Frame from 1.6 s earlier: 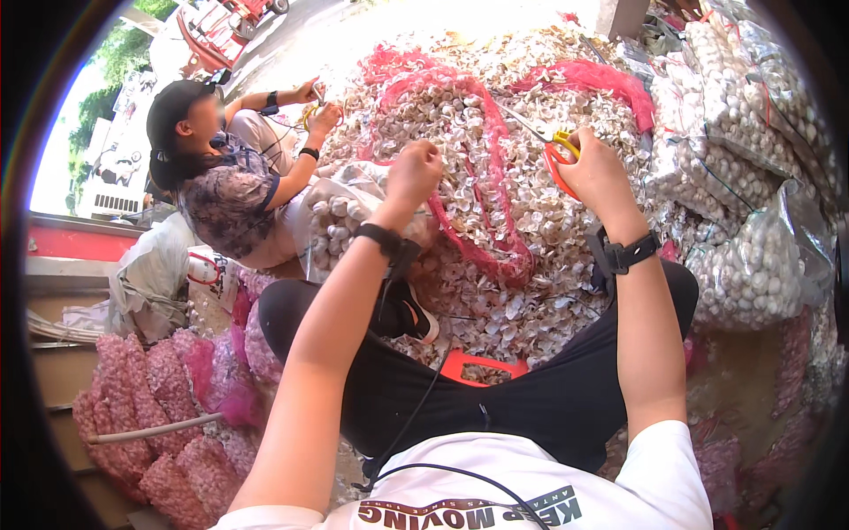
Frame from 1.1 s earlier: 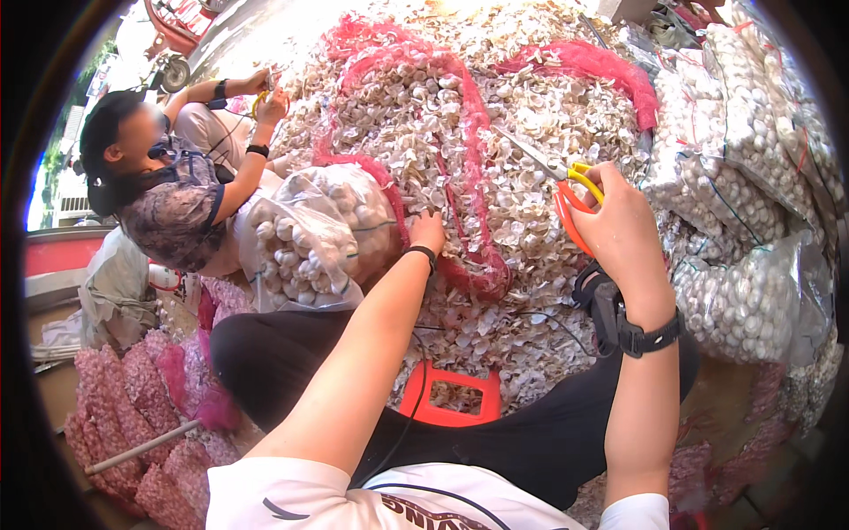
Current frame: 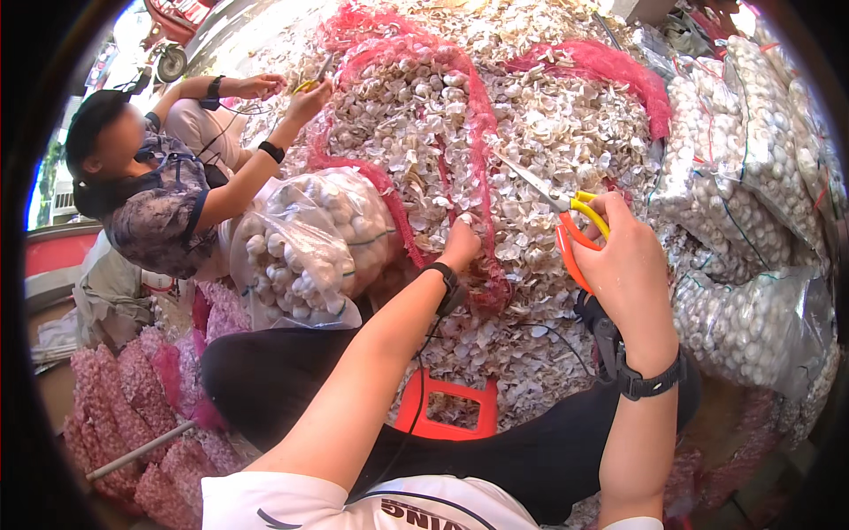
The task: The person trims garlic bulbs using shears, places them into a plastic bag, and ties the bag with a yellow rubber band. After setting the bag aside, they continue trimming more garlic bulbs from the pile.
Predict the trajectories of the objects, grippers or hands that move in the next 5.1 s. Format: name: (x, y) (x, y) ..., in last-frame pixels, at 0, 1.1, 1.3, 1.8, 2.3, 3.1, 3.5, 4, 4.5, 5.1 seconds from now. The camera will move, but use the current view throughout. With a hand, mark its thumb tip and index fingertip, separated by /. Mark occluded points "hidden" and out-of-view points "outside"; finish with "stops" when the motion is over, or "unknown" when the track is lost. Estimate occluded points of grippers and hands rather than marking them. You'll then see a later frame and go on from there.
shears with yellow and orange handles: (565, 212) (519, 190) (542, 173) (521, 176) (509, 198) (493, 199) (487, 211) (497, 203) stops
white garlic bulb: (466, 219) (462, 206) (466, 183) (430, 181) (420, 154) (414, 140) (407, 133) (411, 146) (411, 153) (407, 153)
left hand: (474, 239)/(477, 230) (455, 210)/(452, 208) (470, 176)/(477, 169) (414, 181)/(428, 164) (409, 167)/(419, 128) (404, 164)/(406, 142) (395, 145)/(405, 138) (407, 159)/(426, 155) (396, 154)/(418, 139) (393, 152)/(412, 148)
right hand: (571, 229)/(592, 215) (507, 204)/(538, 182) (534, 192)/(564, 181) (499, 198)/(532, 179) (495, 223)/(521, 193) (476, 225)/(501, 201) (469, 236)/(494, 213) (482, 225)/(520, 192) (477, 218)/(519, 192) (481, 227)/(520, 186)

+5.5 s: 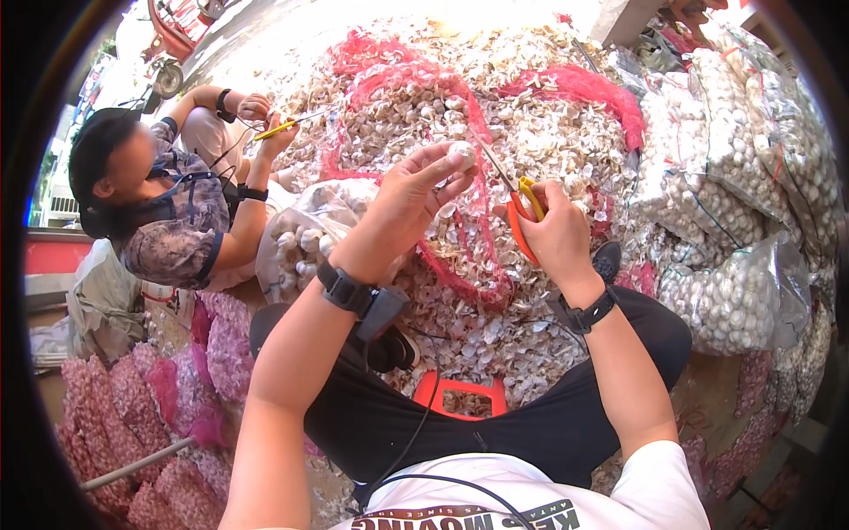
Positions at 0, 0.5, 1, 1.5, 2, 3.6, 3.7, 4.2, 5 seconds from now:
shears with yellow and orange handles: (517, 195) (513, 194) (525, 192) (523, 197) (520, 200) (516, 212) stops
left hand: (453, 156)/(457, 150) (451, 158)/(453, 142) (454, 162)/(454, 150) (454, 163)/(453, 145) (455, 160)/(463, 146) (459, 177)/(455, 155) (459, 174)/(455, 153) (463, 174)/(460, 157) (465, 180)/(462, 163)

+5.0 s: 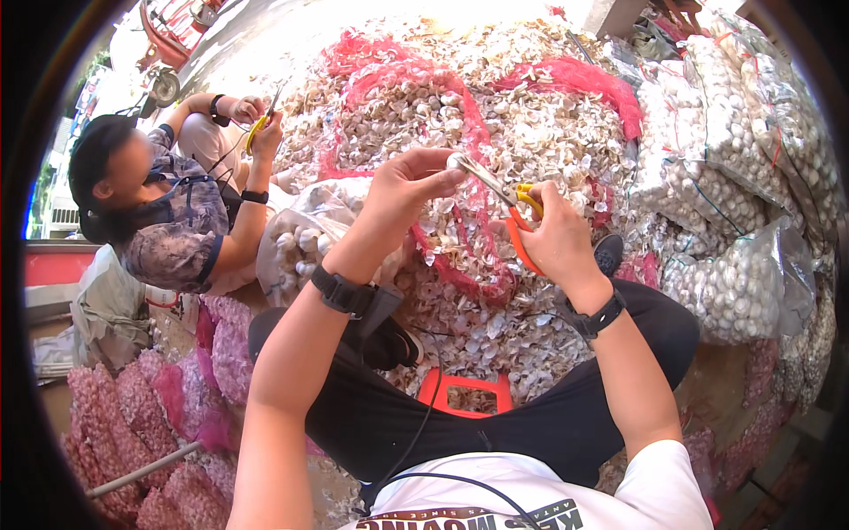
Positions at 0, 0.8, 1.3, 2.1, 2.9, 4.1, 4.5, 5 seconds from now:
white garlic bulb: (456, 163) (446, 152) (449, 154) (438, 152) (437, 151) (447, 156) (441, 150) (439, 151)
left hand: (455, 175)/(452, 159) (425, 158)/(437, 145) (434, 161)/(443, 145) (420, 150)/(434, 145) (426, 152)/(435, 147) (439, 161)/(440, 145) (432, 156)/(438, 140) (433, 159)/(435, 139)

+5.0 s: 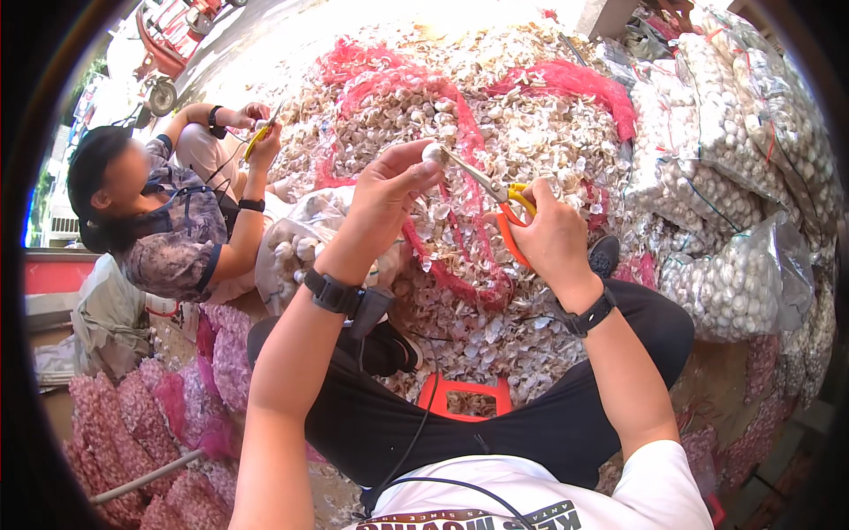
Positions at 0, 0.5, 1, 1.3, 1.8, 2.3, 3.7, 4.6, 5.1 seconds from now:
shears with yellow and orange handles: (505, 197) (506, 196) (507, 194) (506, 194) (531, 181) (539, 183) (535, 171) (507, 199) (489, 237)
white garlic bulb: (435, 156) (436, 156) (435, 150) (433, 147) (430, 152) (442, 160) (281, 182) hidden hidden
clear plastic bag of garlic: (304, 244) (304, 244) (304, 244) (304, 244) (304, 244) (304, 244) (304, 244) (304, 244) (317, 313)
left hand: (429, 165)/(431, 145) (432, 167)/(432, 142) (425, 156)/(428, 139) (416, 151)/(425, 141) (425, 156)/(429, 139) (442, 169)/(442, 144) (286, 182)/(283, 174) (317, 224)/(296, 218) (312, 247)/(313, 227)
right hand: (494, 216)/(527, 198) (497, 213)/(530, 195) (498, 211)/(529, 191) (495, 212)/(528, 193) (521, 185)/(518, 201) (555, 172)/(520, 205) (532, 177)/(554, 172) (505, 210)/(529, 204) (488, 248)/(503, 246)

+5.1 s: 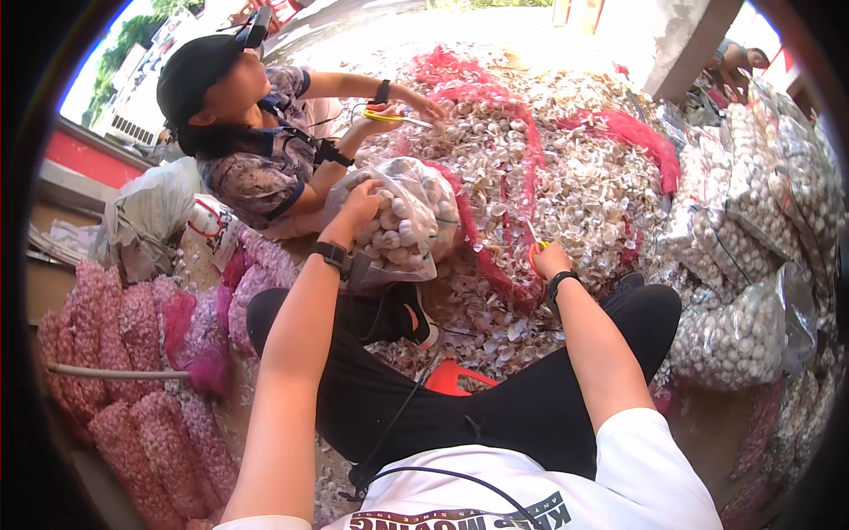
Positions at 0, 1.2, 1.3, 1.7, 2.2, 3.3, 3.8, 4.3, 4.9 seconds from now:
shears with yellow and orange handles: (537, 244) (545, 263) stops
clear plastic bag of garlic: (401, 220) (435, 205) (360, 229) (413, 198) (449, 188) (427, 190) (419, 185) (424, 94) (726, 37)
left hand: (386, 199)/(390, 184) (329, 242)/(335, 231) (321, 215)/(336, 210) (353, 160)/(363, 160) (386, 143)/(399, 143) (317, 206)/(322, 209) (334, 197)/(339, 212) (284, 110)/(288, 118) outside
right hand: (534, 252)/(547, 255) (463, 198)/(452, 202) (463, 186)/(452, 186) (509, 136)/(492, 140) (527, 170)/(512, 173) (498, 240)/(490, 236) (452, 221)/(451, 228) (471, 112)/(459, 114) (801, 164)/(778, 162)

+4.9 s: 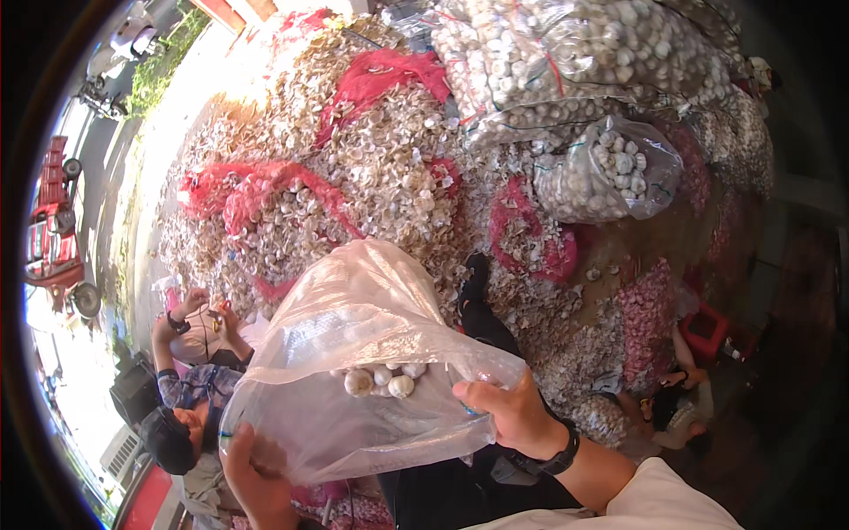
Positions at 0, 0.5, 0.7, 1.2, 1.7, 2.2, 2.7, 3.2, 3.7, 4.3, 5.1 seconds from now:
clear plastic bag of garlic: (365, 364) (551, 223) (543, 181) (552, 163) (569, 173) (559, 172) (556, 169) (553, 170) (546, 172) (555, 165) (512, 168)
clear plastic bag of garlic: (605, 172) (605, 172) (605, 172) (605, 172) (658, 163) (633, 175) (625, 140) (626, 148) (627, 156) (645, 157) (614, 178)
left hand: (242, 426)/(246, 449) (456, 221)/(445, 247) (489, 159)/(488, 171) (522, 152)/(519, 157) (515, 190)/(516, 197) (527, 188)/(531, 199) (533, 173)/(538, 178) (523, 171)/(525, 179) (491, 171)/(470, 166) (616, 211)/(612, 191) (595, 163)/(590, 134)
right hand: (460, 381)/(447, 371) (631, 213)/(630, 212) (604, 180)/(605, 182) (605, 186)/(603, 183) (619, 175)/(629, 175) (586, 184)/(587, 182) (585, 145)/(589, 150) unknown

